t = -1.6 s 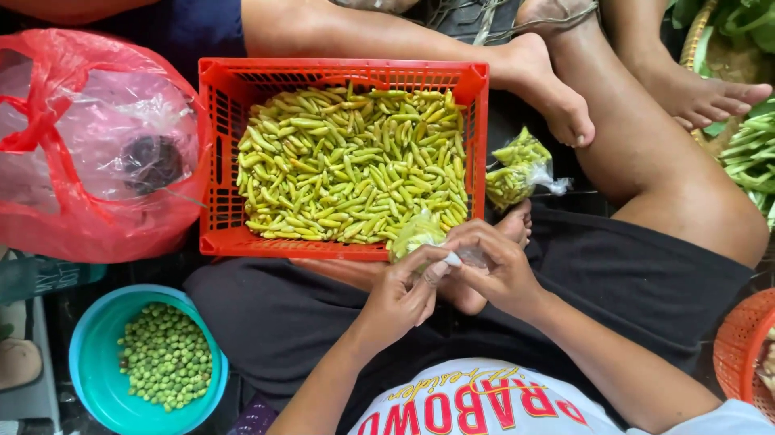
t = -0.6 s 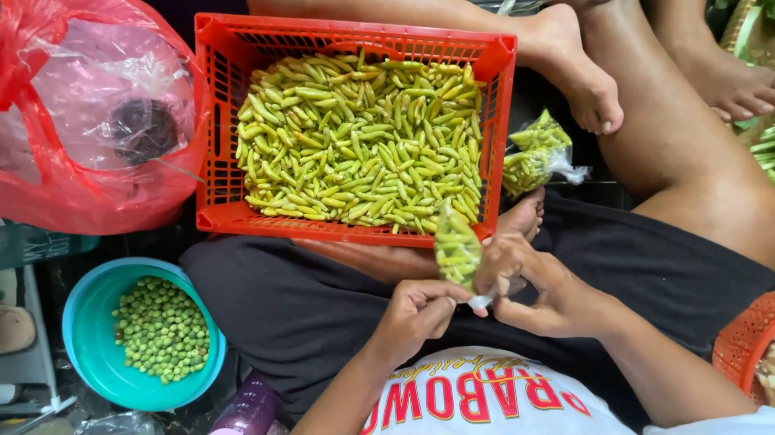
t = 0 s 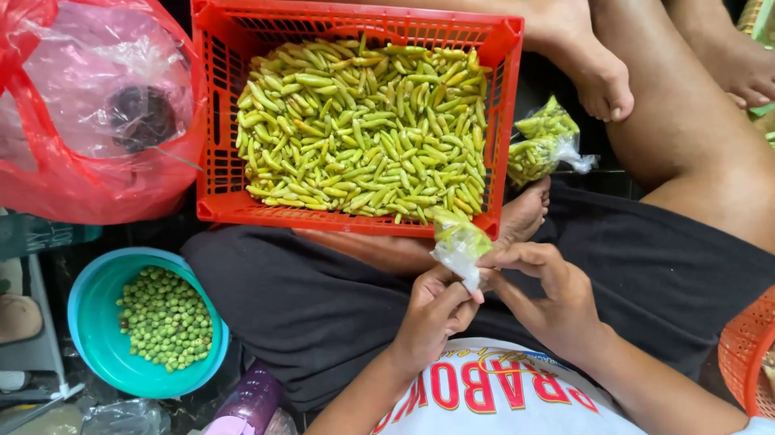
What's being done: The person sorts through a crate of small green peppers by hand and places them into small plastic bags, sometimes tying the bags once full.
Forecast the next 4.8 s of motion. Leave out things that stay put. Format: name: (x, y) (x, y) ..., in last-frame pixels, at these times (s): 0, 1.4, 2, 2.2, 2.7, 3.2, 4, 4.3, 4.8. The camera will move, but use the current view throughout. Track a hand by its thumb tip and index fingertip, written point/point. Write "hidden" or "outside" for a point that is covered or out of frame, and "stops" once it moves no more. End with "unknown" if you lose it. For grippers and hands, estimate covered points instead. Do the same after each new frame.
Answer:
small clear bag of green peppers: (460, 244) (465, 242) (487, 249) (492, 250) (615, 133) (533, 104) hidden hidden hidden
large red plastic bag: (94, 106) (94, 106) (94, 106) (94, 106) (94, 106) (94, 106) (17, 163) (76, 141) (64, 165)
left hand: (475, 286)/(478, 298) (463, 270)/(462, 287) (473, 273)/(464, 293) (490, 278)/(493, 283) (500, 318)/(532, 308) (439, 272)/(450, 269) (454, 268)/(460, 270) (448, 282)/(459, 281) (455, 280)/(467, 279)
right hand: (489, 281)/(503, 261) (475, 296)/(487, 272) (490, 316)/(526, 332) (515, 303)/(539, 307) (650, 122)/(647, 116) (566, 124)/(546, 124) (174, 102)/(144, 106) (207, 113)/(192, 109) (186, 169)/(170, 166)

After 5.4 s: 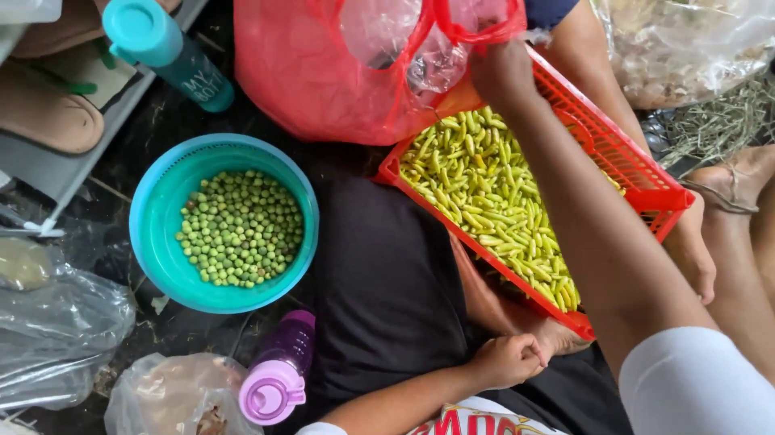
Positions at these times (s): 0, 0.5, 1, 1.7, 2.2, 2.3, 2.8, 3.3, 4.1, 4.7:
clear plastic bag with pale scrap: hidden hidden (551, 99) (685, 280) (676, 310) (676, 311) outside outside outside hidden
large red plastic bag: (363, 60) (355, 62) (342, 64) stops
left hand: (535, 358)/(540, 363) (536, 362)/(538, 367) (543, 360)/(545, 369) (541, 358)/(554, 352) (553, 344)/(561, 333) (546, 338)/(559, 351) (535, 341)/(545, 351) (536, 362)/(540, 368) (525, 361)/(536, 362) (523, 354)/(526, 354)
right hand: (478, 48)/(477, 34) (468, 45)/(468, 29) (552, 108)/(563, 107) (630, 292)/(627, 261) (600, 330)/(619, 286) (598, 333)/(619, 288) outside outside outside (518, 181)/(503, 167)

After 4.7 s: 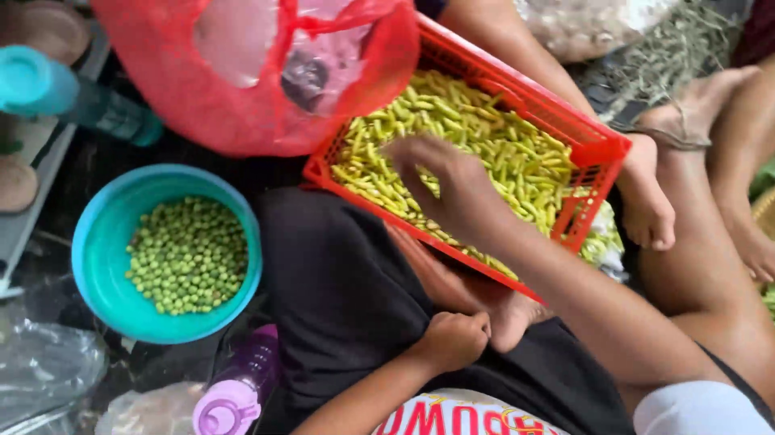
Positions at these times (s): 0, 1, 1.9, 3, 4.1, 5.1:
small clear plastic bag: hidden (440, 113) (505, 298) (515, 337) (482, 279) (527, 290)
left hand: (480, 335)/(483, 334) (473, 332)/(472, 336) (494, 310)/(482, 328) (499, 326)/(514, 319) (477, 303)/(482, 315) (483, 330)/(462, 340)
right hand: (402, 167)/(383, 155) (484, 126)/(478, 125) (546, 322)/(548, 315) (540, 355)/(532, 348) (513, 298)/(505, 292) (519, 301)/(511, 312)

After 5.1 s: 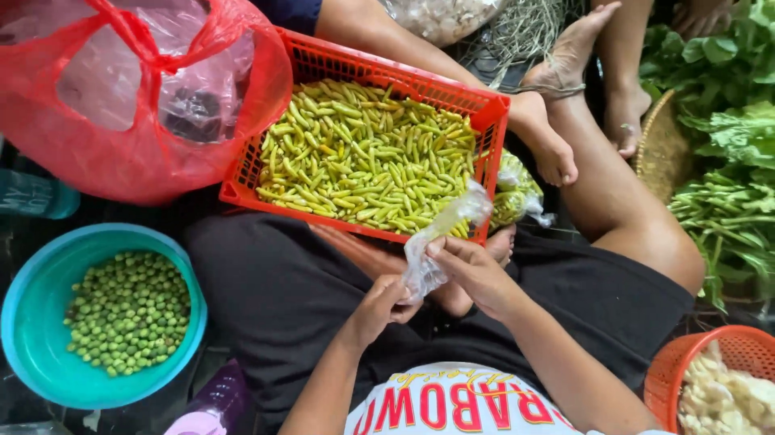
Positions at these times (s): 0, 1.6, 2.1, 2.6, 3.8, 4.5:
small clear bag of green peppers: (510, 173) (510, 173) (510, 173) (510, 173) (506, 167) (554, 179)
small clear bag of green peppers: hidden hidden hidden hidden (533, 189) (593, 182)
small clear bag of green peppers: (511, 207) (511, 207) (511, 207) (511, 207) (495, 208) (554, 202)
small clear plastic bag: (438, 239) (354, 274) (357, 264) (365, 266) (360, 253) (357, 262)
left hand: (414, 288)/(399, 303) (349, 308)/(334, 329) (349, 301)/(336, 321) (356, 306)/(346, 325) (355, 280)/(354, 303) (360, 289)/(361, 313)

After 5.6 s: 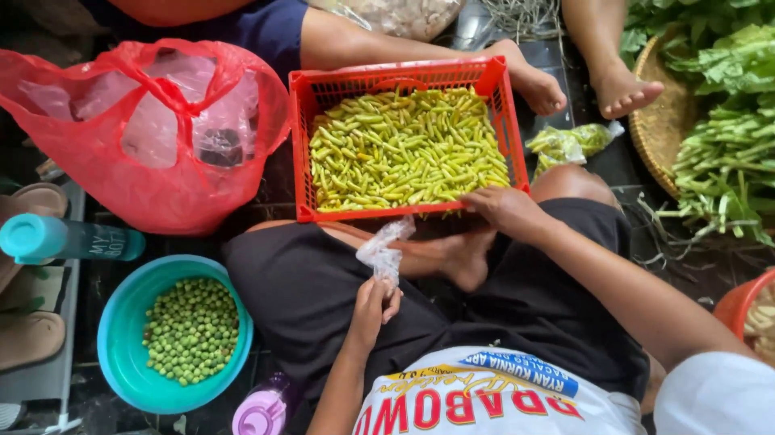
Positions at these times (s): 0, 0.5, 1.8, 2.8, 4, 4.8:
small clear plastic bag: (384, 250) (402, 142) (366, 131) (377, 143) (379, 152) (389, 136)
red plastic crate of peppers: (406, 141) (407, 130) (391, 125) stops
left hand: (388, 276)/(389, 297) (399, 167)/(392, 185) (389, 159)/(395, 173) (402, 161)/(399, 188) (414, 168)/(401, 201) (401, 162)/(406, 169)
right hand: (467, 208)/(461, 198) (466, 194)/(460, 186) (438, 124)/(440, 94) (438, 146)/(434, 142) (405, 155)/(400, 153) (412, 157)/(405, 148)

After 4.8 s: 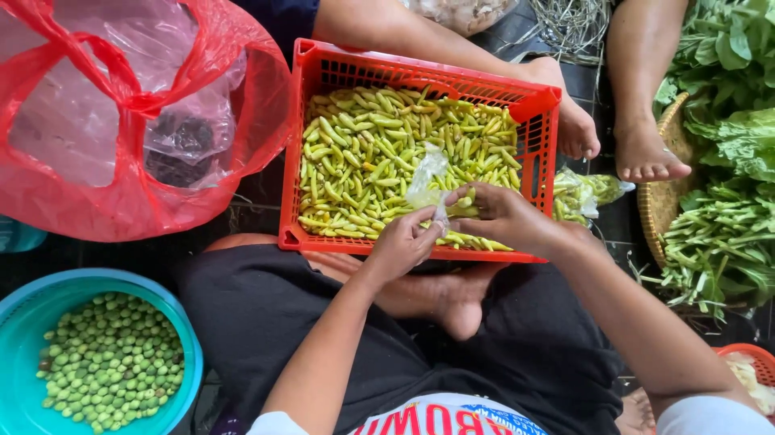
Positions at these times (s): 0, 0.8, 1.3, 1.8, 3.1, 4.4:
right hand: (454, 223)/(446, 206) (464, 194)/(450, 171) (449, 229)/(451, 188) (494, 213)/(486, 195) (472, 218)/(461, 206) (488, 200)/(483, 181)

